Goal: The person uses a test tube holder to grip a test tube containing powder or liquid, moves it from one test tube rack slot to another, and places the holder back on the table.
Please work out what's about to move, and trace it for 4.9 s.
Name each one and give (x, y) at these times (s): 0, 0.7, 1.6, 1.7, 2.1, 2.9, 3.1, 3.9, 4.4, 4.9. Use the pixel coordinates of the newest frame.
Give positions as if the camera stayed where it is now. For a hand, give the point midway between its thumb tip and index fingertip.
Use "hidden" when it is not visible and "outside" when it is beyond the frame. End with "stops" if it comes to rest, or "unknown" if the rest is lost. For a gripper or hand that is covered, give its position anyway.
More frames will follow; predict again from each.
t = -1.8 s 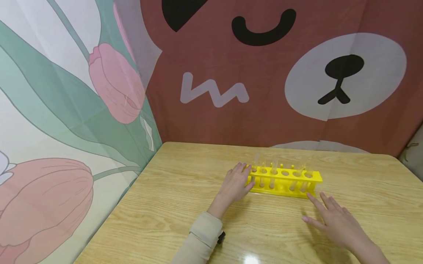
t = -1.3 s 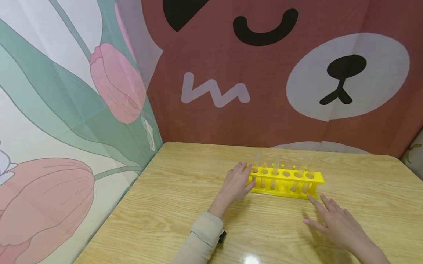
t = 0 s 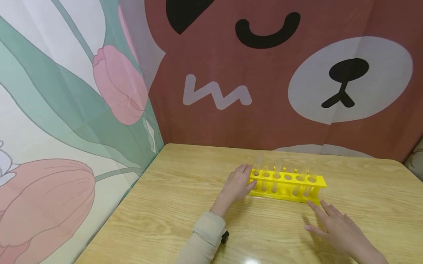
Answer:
right hand: (309, 215) (308, 216) (307, 217) (308, 217) (308, 217) (309, 217) (311, 218) (320, 220) (326, 222) (334, 228)

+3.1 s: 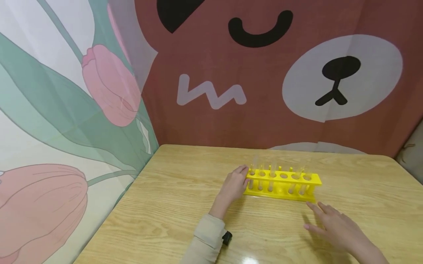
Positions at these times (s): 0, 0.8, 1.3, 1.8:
right hand: (307, 216) (316, 218) (322, 220) (330, 225)

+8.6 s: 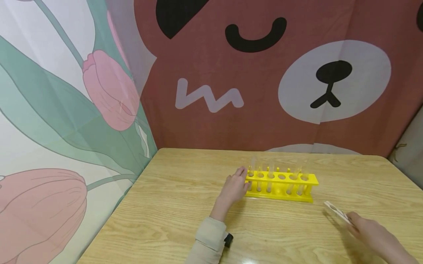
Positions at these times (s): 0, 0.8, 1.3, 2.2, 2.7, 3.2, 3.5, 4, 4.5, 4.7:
wooden test tube holder: hidden (338, 207) (334, 202) (331, 199) (329, 198) (328, 197) (327, 196) stops

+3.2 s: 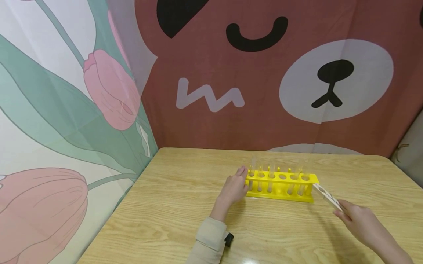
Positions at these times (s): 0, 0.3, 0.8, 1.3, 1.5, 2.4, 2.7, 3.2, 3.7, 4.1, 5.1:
wooden test tube holder: (329, 197) (328, 197) (328, 196) (326, 194) (326, 194) (325, 189) (325, 189) (324, 187) (322, 187) (321, 187) (318, 186)
right hand: (337, 208) (336, 207) (335, 206) (334, 204) (333, 204) (332, 199) (332, 198) (332, 198) (330, 197) (328, 198) (326, 196)

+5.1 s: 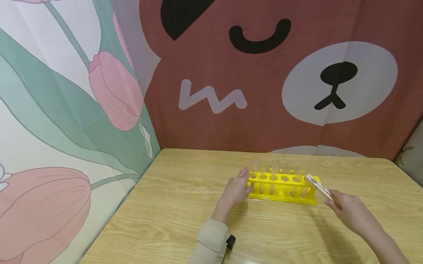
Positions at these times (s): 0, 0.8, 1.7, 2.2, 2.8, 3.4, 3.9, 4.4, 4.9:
wooden test tube holder: (321, 188) (320, 187) (319, 187) (318, 186) (316, 186) (315, 185) (313, 185) (311, 184) (308, 184)
right hand: (328, 199) (327, 197) (327, 197) (325, 196) (324, 197) (326, 195) (325, 194) (322, 193) (319, 191)

